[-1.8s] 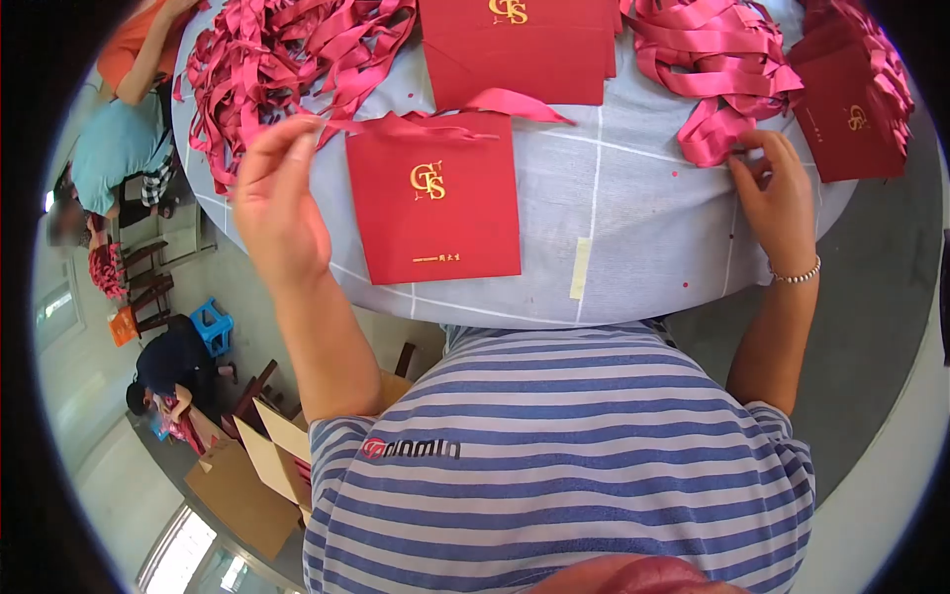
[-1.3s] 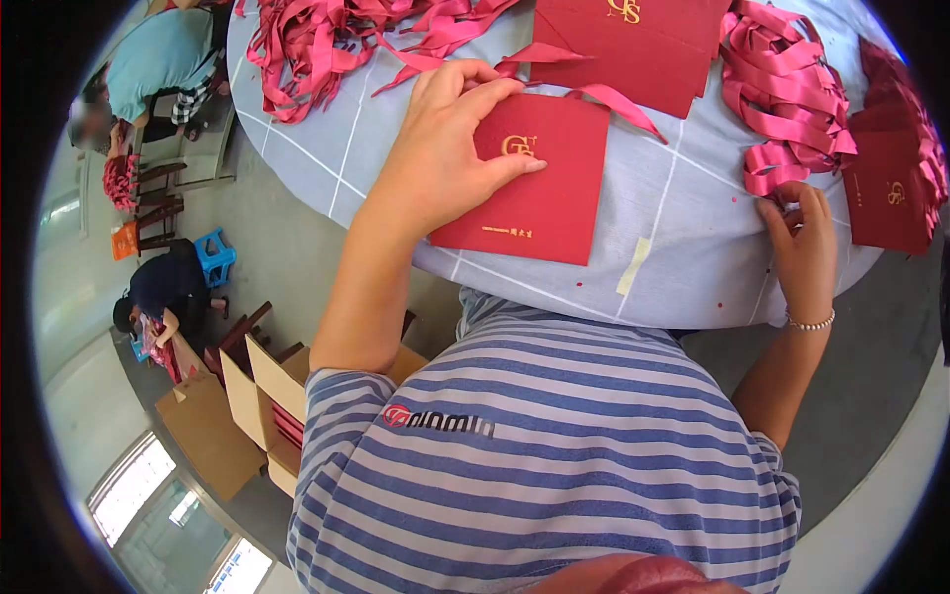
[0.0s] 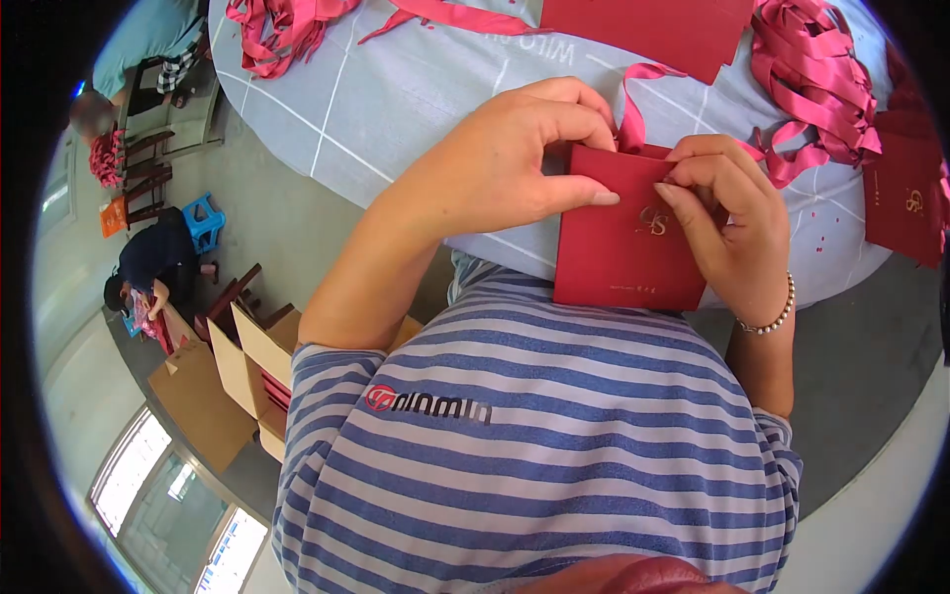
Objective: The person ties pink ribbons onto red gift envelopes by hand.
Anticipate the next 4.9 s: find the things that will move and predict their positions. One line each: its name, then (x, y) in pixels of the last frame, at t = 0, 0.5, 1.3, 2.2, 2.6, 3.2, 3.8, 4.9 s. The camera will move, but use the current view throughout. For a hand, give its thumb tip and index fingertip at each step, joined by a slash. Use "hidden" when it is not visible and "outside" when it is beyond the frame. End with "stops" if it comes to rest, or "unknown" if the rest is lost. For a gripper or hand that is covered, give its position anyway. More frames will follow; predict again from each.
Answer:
red gift envelope with gold logo: (635, 227) (629, 226) (625, 233) (651, 234) (654, 232) (660, 240) (673, 220) (650, 219)
pink satin ribbon: (757, 154) (733, 152) (736, 148) (668, 192) (661, 185) (684, 209) (716, 203) (671, 254)
left hand: (595, 196)/(599, 159) (594, 183)/(591, 161) (604, 185)/(614, 165) (620, 184)/(603, 181) (603, 184)/(603, 165) (609, 197)/(608, 175) (669, 165)/(678, 120) (673, 169)/(672, 142)
right hand: (664, 194)/(676, 186) (638, 202)/(635, 176) (620, 177)/(625, 169) (654, 179)/(663, 175) (640, 162)/(653, 165) (647, 59)/(653, 67) (804, 192)/(799, 201) (705, 181)/(712, 171)

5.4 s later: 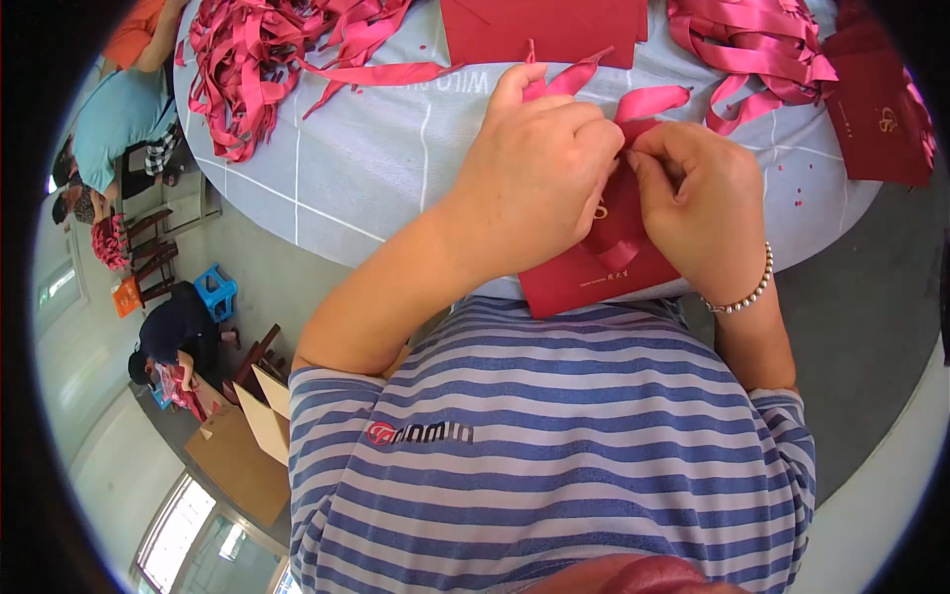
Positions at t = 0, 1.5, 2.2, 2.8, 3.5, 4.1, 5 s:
red gift envelope with gold logo: (597, 226) (587, 230) (601, 242) (815, 145) (878, 125) stops
red gift envelope with gold logo: (539, 27) (539, 27) (539, 27) (539, 27) outside (573, 108) (582, 164)
pink satin ribbon: (617, 252) (620, 158) (625, 164) (818, 73) hidden hidden hidden
pink satin ribbon: hidden hidden hidden hidden (750, 106) (739, 108) (666, 161)
left hand: (601, 165)/(605, 151) (596, 205)/(606, 194) (618, 200)/(614, 187) (734, 115)/(779, 30) outside (561, 92)/(539, 17) (546, 150)/(527, 77)
right hand: (639, 155)/(644, 160) (590, 63)/(586, 79) (592, 11)/(597, 19) (839, 189)/(840, 188) (865, 172)/(878, 205) (753, 129)/(763, 104) (715, 188)/(727, 175)

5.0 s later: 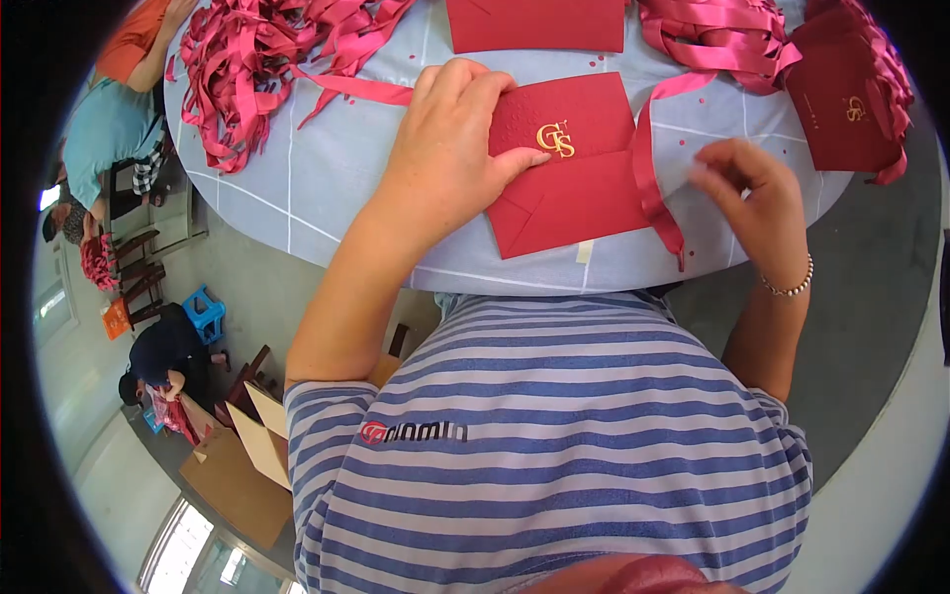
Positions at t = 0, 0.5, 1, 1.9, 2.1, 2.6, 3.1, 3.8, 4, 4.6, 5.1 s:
red gift envelope with gold logo: (564, 163) (568, 173) (577, 223) (581, 228) (579, 229) (576, 231) (570, 235) (579, 240) (579, 239) (594, 234) (577, 222)
pink satin ribbon: (644, 156) (665, 127) (597, 111) (609, 115) (600, 115) (600, 113) (593, 115) (644, 100) (647, 96) (664, 89) (572, 171)
left hand: (530, 151)/(511, 83) (538, 161)/(517, 93) (542, 215)/(540, 148) (532, 212)/(528, 161) (532, 210)/(528, 160) (533, 213)/(532, 163) (523, 206)/(527, 168) (538, 212)/(540, 187) (536, 212)/(541, 196) (540, 205)/(544, 191) (519, 190)/(522, 148)
right hand: (692, 178)/(702, 164) (687, 192)/(685, 173) (592, 180)/(600, 161) (613, 190)/(605, 158) (578, 201)/(566, 174) (553, 189)/(561, 185) (545, 201)/(546, 184) (586, 210)/(603, 195) (580, 211)/(598, 198) (565, 175)/(570, 179) (579, 181)/(580, 144)

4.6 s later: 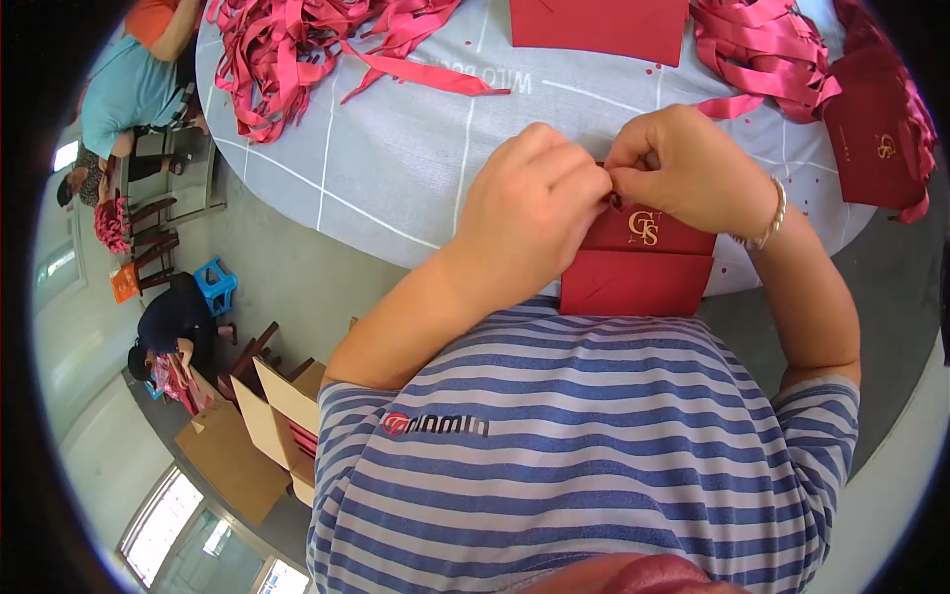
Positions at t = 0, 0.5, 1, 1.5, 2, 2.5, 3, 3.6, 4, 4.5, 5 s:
red gift envelope with gold logo: (638, 242) (623, 228) (608, 216) (608, 221) (604, 230) (602, 229) (601, 230) (602, 236) (615, 242) (625, 245) (639, 245)
pink satin ribbon: (718, 108) (623, 177) (648, 159) (664, 187) (648, 248) (642, 260) (636, 265) (626, 269) (647, 273) (653, 275) (662, 197)
left hand: (591, 207)/(599, 194) (569, 190)/(578, 149) (589, 138)/(605, 100) (620, 183)/(626, 135) (626, 181)/(618, 148) (622, 180)/(614, 151) (621, 179)/(613, 150) (615, 176)/(615, 160) (624, 203)/(631, 180) (623, 216)/(642, 204) (630, 223)/(649, 206)
right hand: (618, 181)/(622, 185) (632, 188)/(636, 151) (752, 161)/(761, 141) (724, 133)/(735, 144) (687, 180)/(686, 151) (666, 192)/(667, 183) (658, 180)/(661, 173) (642, 178)/(647, 172) (665, 198)/(668, 165) (663, 181)/(668, 178) (638, 114)/(637, 131)

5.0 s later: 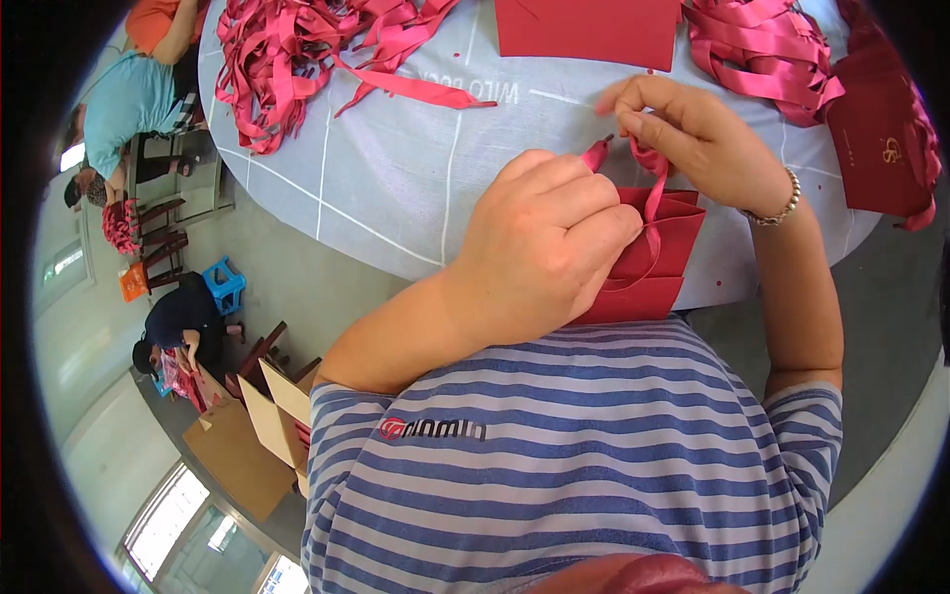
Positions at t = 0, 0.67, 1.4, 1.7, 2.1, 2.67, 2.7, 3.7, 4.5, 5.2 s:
red gift envelope with gold logo: (626, 258) (626, 248) (534, 158) (539, 162) (592, 197) (594, 210) (593, 210) (591, 247) stops
pink satin ribbon: (653, 208) (632, 161) (509, 82) (530, 95) (601, 131) (619, 146) (618, 146) (600, 100) (595, 111) (578, 101)
pink satin ribbon: hidden hidden (802, 90) (789, 118) (722, 169) (730, 155) (727, 157) (670, 173) stops
left hand: (615, 237)/(632, 221) (612, 216)/(620, 192) (349, 64)/(334, 46) (526, 147)/(497, 80) (585, 177)/(578, 104) (548, 171)/(540, 124) (546, 172)/(538, 127) (547, 215)/(535, 180) (540, 208)/(529, 182) (532, 203)/(530, 186)
right hand: (625, 123)/(626, 140) (709, 58)/(686, 54) (807, 90)/(800, 108) (776, 149)/(779, 153) (743, 175)/(757, 165) (726, 76)/(723, 67) (731, 82)/(726, 70) (610, 195)/(607, 175) (578, 208)/(581, 196) (558, 207)/(560, 202)

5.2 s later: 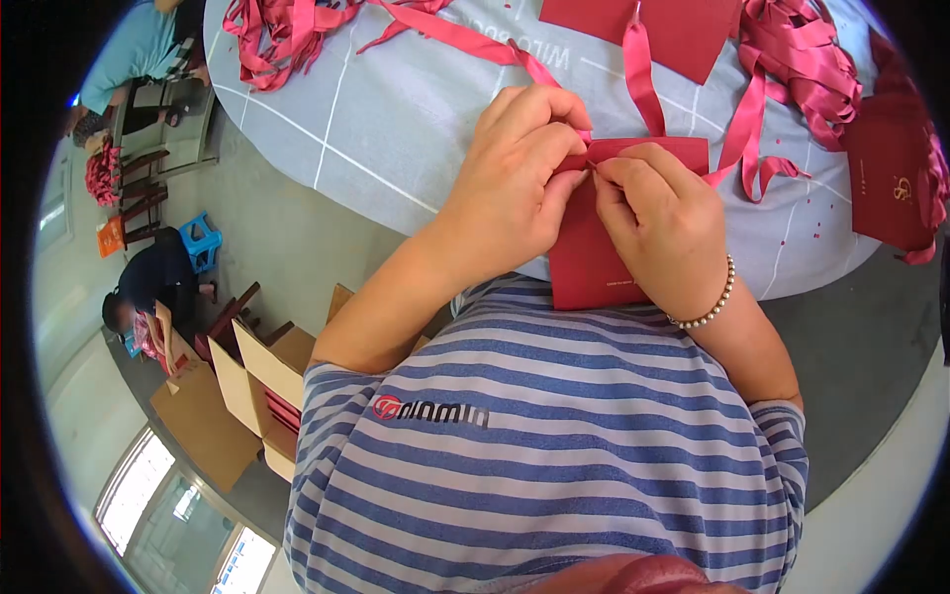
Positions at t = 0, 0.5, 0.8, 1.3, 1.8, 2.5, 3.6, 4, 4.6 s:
red gift envelope with gold logo: (623, 226) (623, 228) (623, 226) (639, 228) (641, 237) (632, 218) (641, 220) (629, 218) (624, 223)
pink satin ribbon: (641, 77) (651, 79) (655, 80) (613, 69) (665, 129) hidden hidden hidden hidden
pink satin ribbon: (727, 172) (736, 173) (734, 174) (678, 195) (655, 171) (680, 120) (686, 204) (696, 207) (670, 226)
left hand: (571, 172)/(578, 153) (571, 174)/(580, 154) (579, 184)/(588, 167) (584, 194)/(590, 181) (583, 197)/(584, 181) (650, 165)/(652, 117) (667, 207)/(668, 180) (650, 173)/(641, 127) (648, 175)/(638, 131)
right hand: (601, 180)/(607, 176) (605, 180)/(612, 167) (612, 186)/(617, 173) (611, 153)/(620, 151) (606, 75)/(613, 86) (710, 120)/(708, 118) (710, 154)/(730, 157) (727, 154)/(734, 136) (677, 181)/(682, 163)

